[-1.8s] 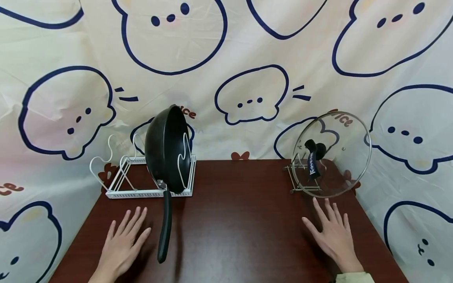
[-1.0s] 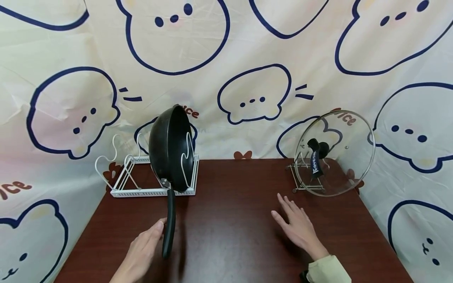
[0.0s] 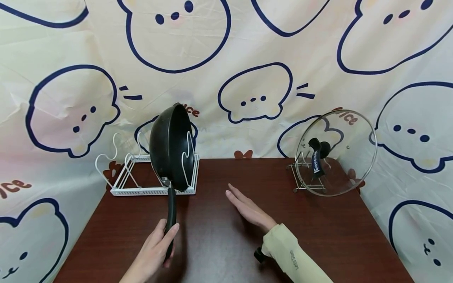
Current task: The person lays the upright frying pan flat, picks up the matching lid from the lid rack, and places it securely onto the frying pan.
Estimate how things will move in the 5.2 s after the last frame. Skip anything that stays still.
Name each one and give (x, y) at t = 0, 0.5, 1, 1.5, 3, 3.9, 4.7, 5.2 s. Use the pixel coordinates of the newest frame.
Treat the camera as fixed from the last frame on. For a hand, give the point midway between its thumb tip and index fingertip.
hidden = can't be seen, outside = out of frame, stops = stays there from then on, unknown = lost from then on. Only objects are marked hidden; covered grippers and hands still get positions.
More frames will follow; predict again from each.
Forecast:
right hand: (223, 189) (190, 189) (165, 191) (161, 189) (158, 193) (162, 194) (162, 192) (158, 191)

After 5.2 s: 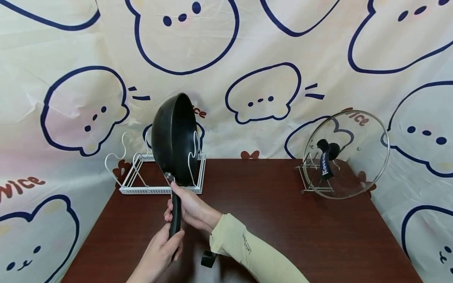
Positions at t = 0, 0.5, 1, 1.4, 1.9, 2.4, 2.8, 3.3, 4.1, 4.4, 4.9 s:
black frying pan: (175, 142) (172, 138) (169, 133) (168, 128) (166, 122) (163, 117) (164, 111) (176, 112) (191, 121) (194, 125) (198, 132)
left hand: (178, 234) (177, 235) (176, 235) (174, 234) (174, 234) (174, 235) (173, 235) (178, 234) (183, 237) (185, 238) (190, 239)
right hand: (165, 190) (163, 189) (160, 188) (160, 190) (157, 186) (156, 187) (156, 184) (163, 186) (171, 186) (174, 187) (180, 189)

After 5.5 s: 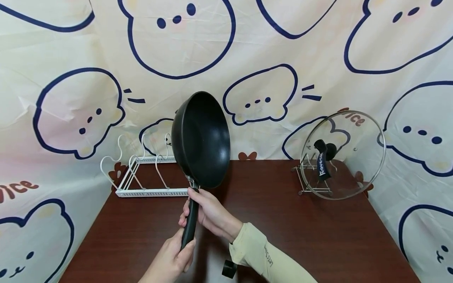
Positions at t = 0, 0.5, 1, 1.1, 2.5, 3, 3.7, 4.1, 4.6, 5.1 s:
black frying pan: (201, 142) (205, 149) (208, 154) (209, 155) (212, 158) (212, 159) (215, 161) (217, 161) (218, 161) (222, 163)
left hand: (191, 245) (194, 247) (196, 247) (196, 247) (199, 246) (200, 247) (201, 247) stops
right hand: (181, 195) (186, 199) (189, 200) (190, 200) (193, 201) (193, 201) (194, 200) (196, 199) (198, 197) (200, 197)

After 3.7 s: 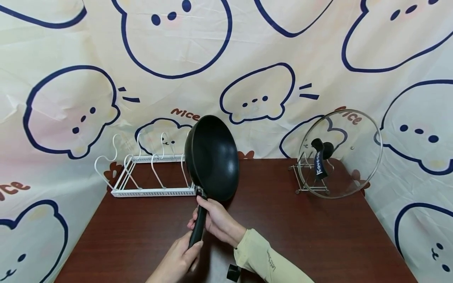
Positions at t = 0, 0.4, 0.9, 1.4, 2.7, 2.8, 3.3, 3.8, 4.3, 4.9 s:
black frying pan: (212, 160) (213, 161) (215, 161) (219, 162) (224, 164) (225, 165) (225, 165) (225, 166) (228, 166) (229, 167)
right hand: (191, 200) (192, 199) (194, 197) (197, 197) (198, 199) stops

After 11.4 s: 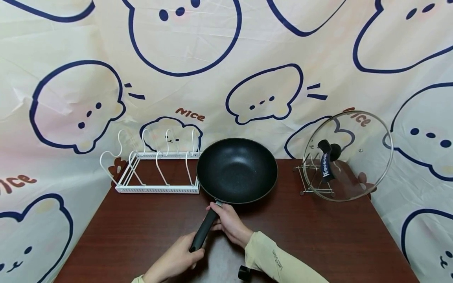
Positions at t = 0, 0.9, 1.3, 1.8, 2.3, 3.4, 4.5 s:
right hand: (204, 206) (239, 190) (274, 160) (308, 138) (327, 137) (325, 152) (322, 148)

